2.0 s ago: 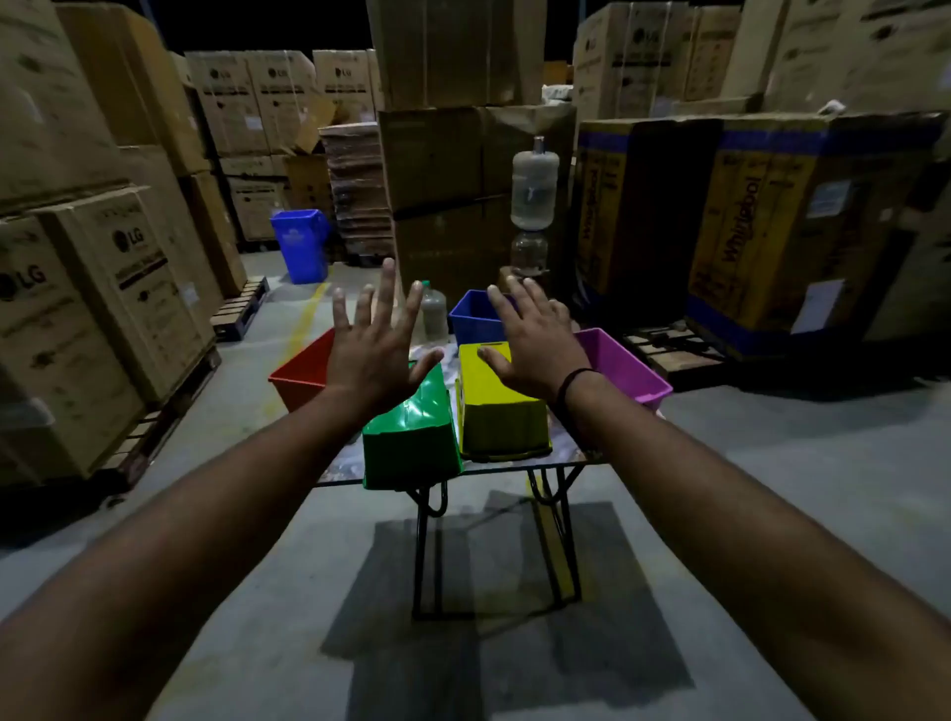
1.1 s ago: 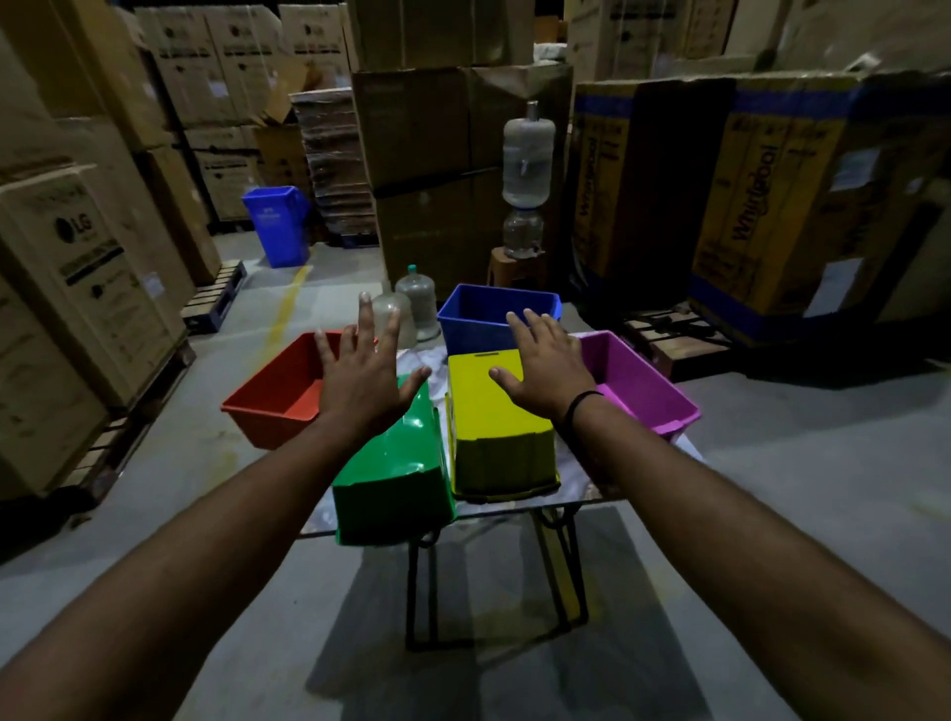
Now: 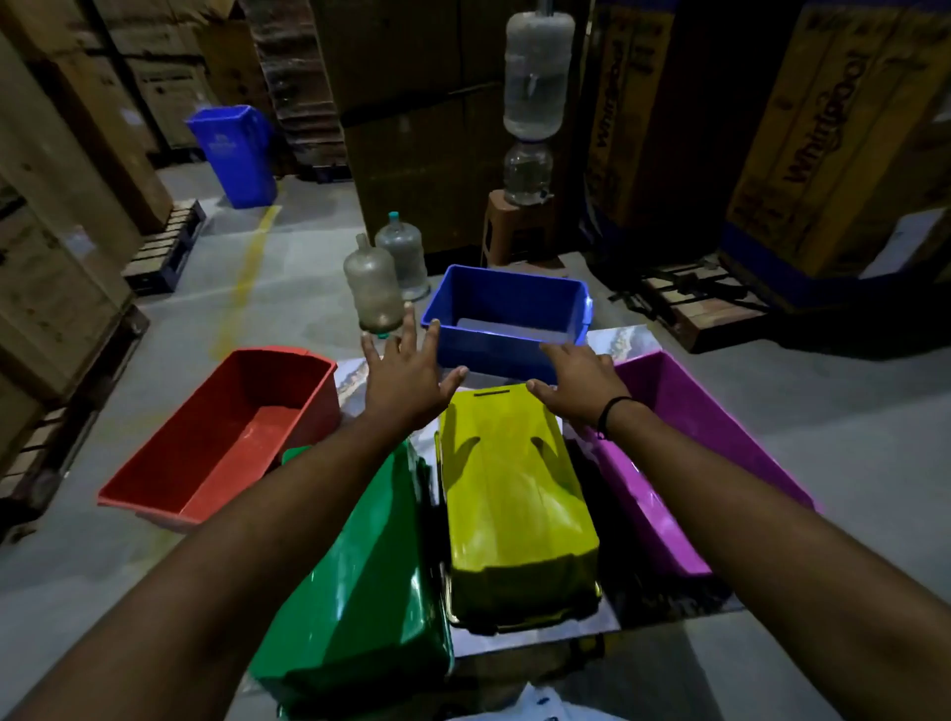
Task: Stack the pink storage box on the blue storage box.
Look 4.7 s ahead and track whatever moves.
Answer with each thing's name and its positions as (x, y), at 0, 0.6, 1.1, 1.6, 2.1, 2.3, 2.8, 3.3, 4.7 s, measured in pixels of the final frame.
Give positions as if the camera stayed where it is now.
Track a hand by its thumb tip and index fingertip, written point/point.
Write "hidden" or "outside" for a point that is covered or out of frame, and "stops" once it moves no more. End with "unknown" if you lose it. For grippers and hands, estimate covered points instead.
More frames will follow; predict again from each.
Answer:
blue storage box: (508, 321) (508, 321) (520, 312) (585, 328) (602, 325) (593, 326) (590, 326) (589, 379) (589, 379)
left hand: (463, 367)/(432, 322) (474, 344)/(448, 339) (512, 337)/(486, 314) (543, 342)/(532, 328) (577, 343)/(559, 326) (563, 346)/(550, 336) (555, 359)/(556, 352) (583, 363)/(582, 367) (630, 375)/(639, 357)
right hand: (529, 381)/(545, 343) (542, 357)/(555, 346) (580, 353)/(580, 341) (660, 337)/(673, 337) (681, 333)/(682, 341) (664, 338)/(667, 337) (662, 353)/(670, 335) (651, 372)/(656, 352) (750, 521)/(813, 488)

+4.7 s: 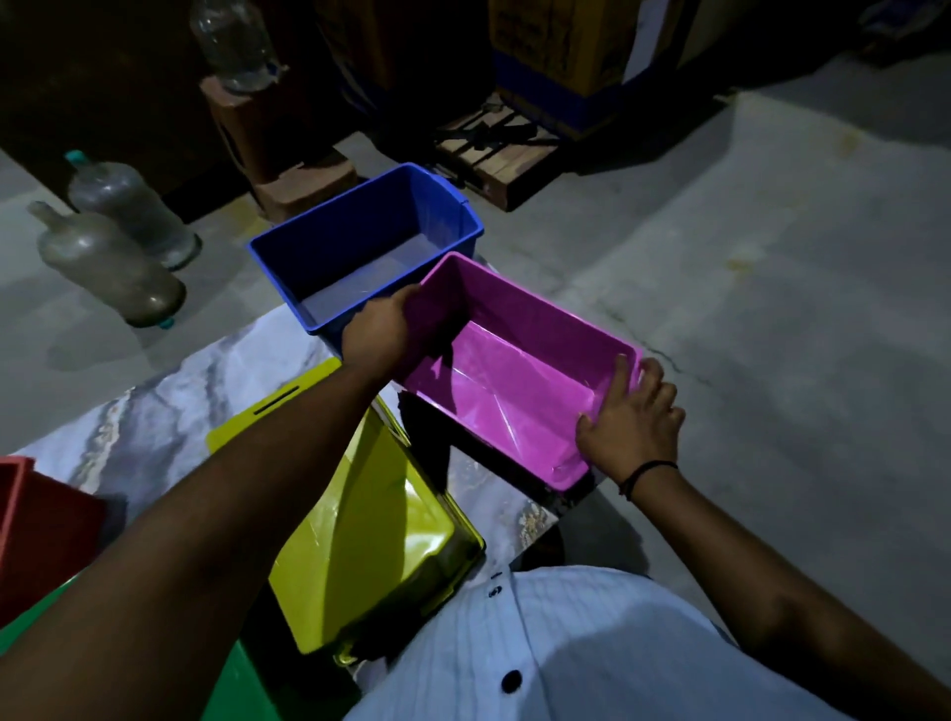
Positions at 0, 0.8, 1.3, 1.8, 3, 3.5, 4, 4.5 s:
pink storage box: (510, 372) (503, 306) (431, 255) (352, 187) (364, 188) (365, 218) (366, 223) (350, 227)
left hand: (421, 318)/(427, 285) (378, 256)/(364, 227) (292, 223)/(262, 205) (254, 198)/(193, 158) (313, 208)/(271, 192) (347, 283)/(290, 259) (349, 293)/(286, 275) (345, 310)/(291, 292)
right hand: (584, 419)/(627, 361) (595, 299)/(620, 271) (522, 211)/(547, 178) (428, 99)/(454, 81) (409, 153)/(439, 122) (421, 237)/(445, 181) (424, 240)/(443, 206) (429, 247)/(445, 224)

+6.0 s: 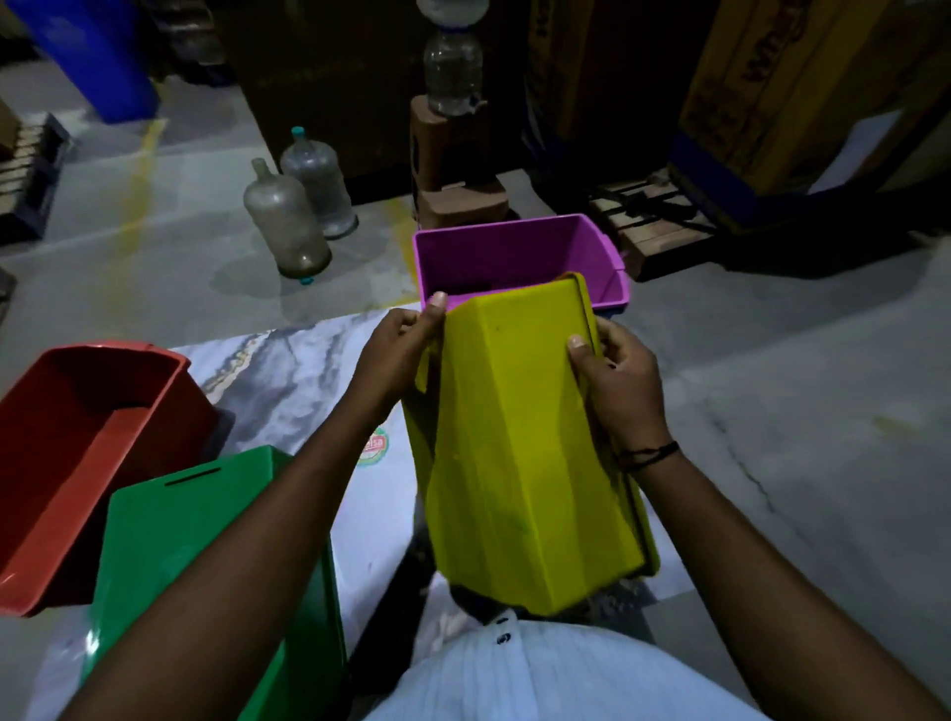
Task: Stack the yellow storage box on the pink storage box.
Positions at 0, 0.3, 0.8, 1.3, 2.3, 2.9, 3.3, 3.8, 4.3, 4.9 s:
yellow storage box: (523, 443) (529, 434) (498, 427) (460, 402) (525, 372) (529, 239) (529, 234) (517, 260) (517, 263) (514, 267)
left hand: (440, 294)/(434, 331) (426, 312)/(441, 349) (386, 458)/(396, 442) (357, 444)/(355, 454) (370, 332)/(359, 382) (415, 273)/(417, 234) (436, 269)/(422, 232) (443, 312)/(411, 293) (439, 317)/(404, 290) (355, 335)/(333, 332)
right hand: (572, 341)/(572, 326) (483, 378)/(476, 353) (542, 384)/(572, 369) (545, 331)/(545, 317) (723, 289)/(690, 322) (609, 281)/(680, 240) (591, 265)/(651, 232) (585, 297)/(616, 289) (584, 300)/(615, 290) (461, 334)/(480, 304)

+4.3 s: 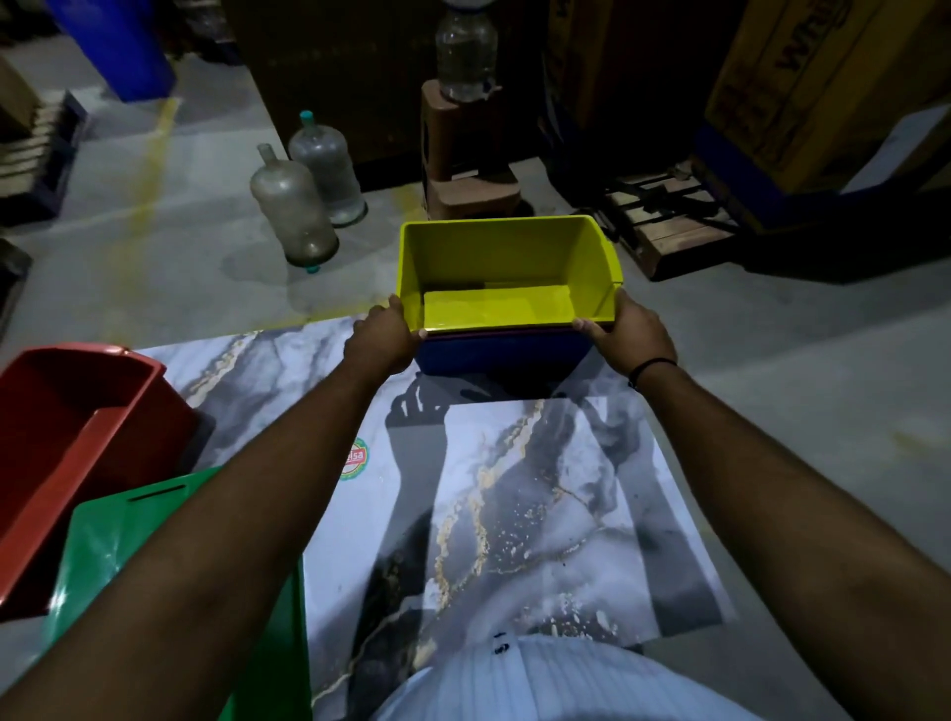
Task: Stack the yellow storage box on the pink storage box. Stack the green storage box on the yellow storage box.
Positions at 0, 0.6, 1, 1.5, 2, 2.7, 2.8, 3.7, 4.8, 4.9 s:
yellow storage box: (507, 277) (475, 305) stops
green storage box: (171, 580) (171, 580) (171, 580) (149, 656) (246, 585) (316, 566) (318, 561) (329, 489) (382, 523) (358, 542)
left hand: (421, 331)/(387, 300) (318, 359)/(300, 351) (177, 451)/(178, 453) (140, 558)/(95, 548) (249, 490)/(241, 466) (262, 527)/(229, 567) (258, 516)/(232, 553) (191, 460)/(191, 464) (214, 486)/(230, 489) (229, 479)/(237, 499)
right hand: (576, 320)/(611, 308) (436, 357)/(460, 323) (290, 439)/(305, 396) (205, 518)/(229, 457) (338, 462)/(360, 449) (456, 446)/(464, 479) (461, 446)/(456, 471) (497, 450)/(491, 432) (465, 496)/(522, 453) (470, 504)/(519, 476)

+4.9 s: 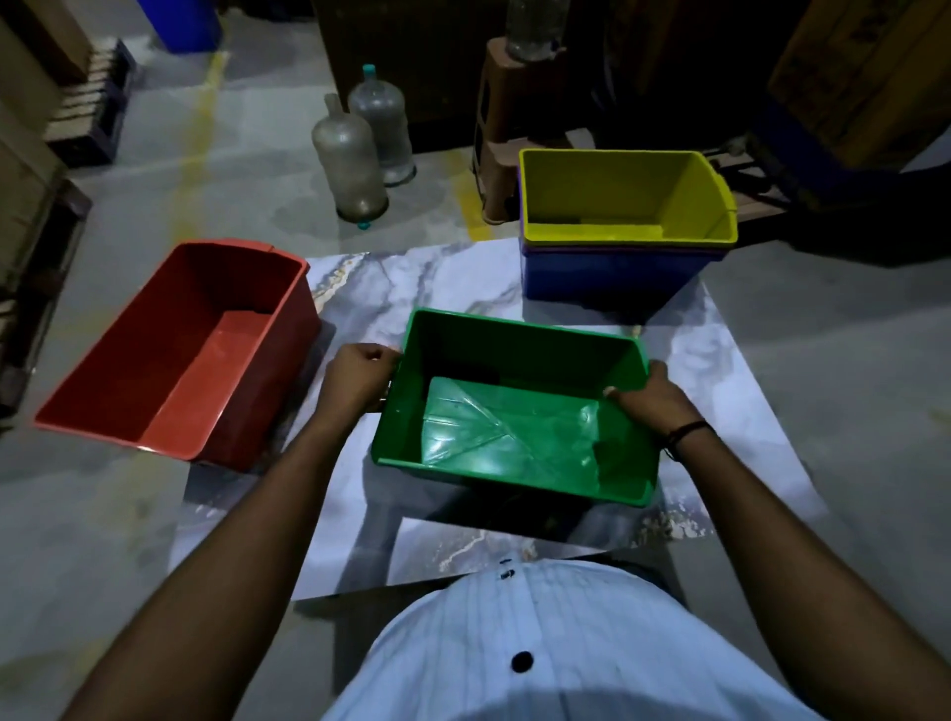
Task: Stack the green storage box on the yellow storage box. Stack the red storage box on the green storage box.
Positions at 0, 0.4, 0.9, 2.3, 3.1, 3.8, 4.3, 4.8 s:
green storage box: (517, 407) (511, 346) (613, 321) (673, 139) (645, 180) (632, 200) stops
left hand: (397, 351)/(402, 370) (393, 345)/(389, 362) (462, 261)/(438, 279) (584, 162)/(568, 120) (577, 227)/(528, 195) (542, 257)/(503, 230) (381, 299)/(347, 282) (284, 359)/(264, 349)
right hand: (602, 392)/(640, 376) (645, 278)/(642, 248) (781, 243)/(751, 228) (738, 157)/(792, 128) (697, 219)/(745, 195) (613, 261)/(640, 221) (477, 305)/(482, 263) (439, 339)/(439, 296)

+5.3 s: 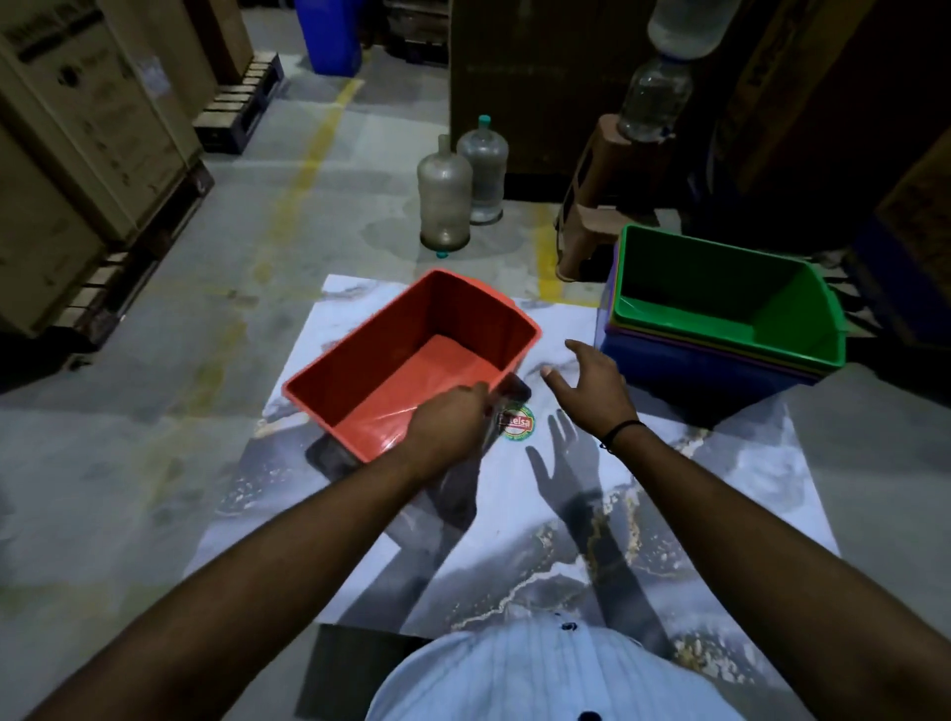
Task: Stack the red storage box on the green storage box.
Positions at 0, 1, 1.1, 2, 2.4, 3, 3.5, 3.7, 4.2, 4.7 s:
red storage box: (413, 367) (481, 388) (494, 390) (720, 337) (778, 239) (695, 283) (682, 296) (681, 296) (688, 292) (695, 292)
left hand: (490, 414)/(480, 404) (421, 405)/(411, 404) (425, 405)/(413, 419) (645, 253)/(615, 231) (699, 270)/(703, 167) (710, 307)/(660, 252) (690, 321)/(662, 261) (695, 318)/(656, 259) (668, 319)/(618, 273) (669, 325)/(626, 301)
right hand: (545, 371)/(568, 347) (606, 349)/(609, 319) (618, 333)/(619, 302) outside (915, 300)/outside (808, 325)/(856, 300) (795, 334)/(850, 307) (793, 332)/(850, 307) (813, 342)/(848, 335) (804, 356)/(838, 340)

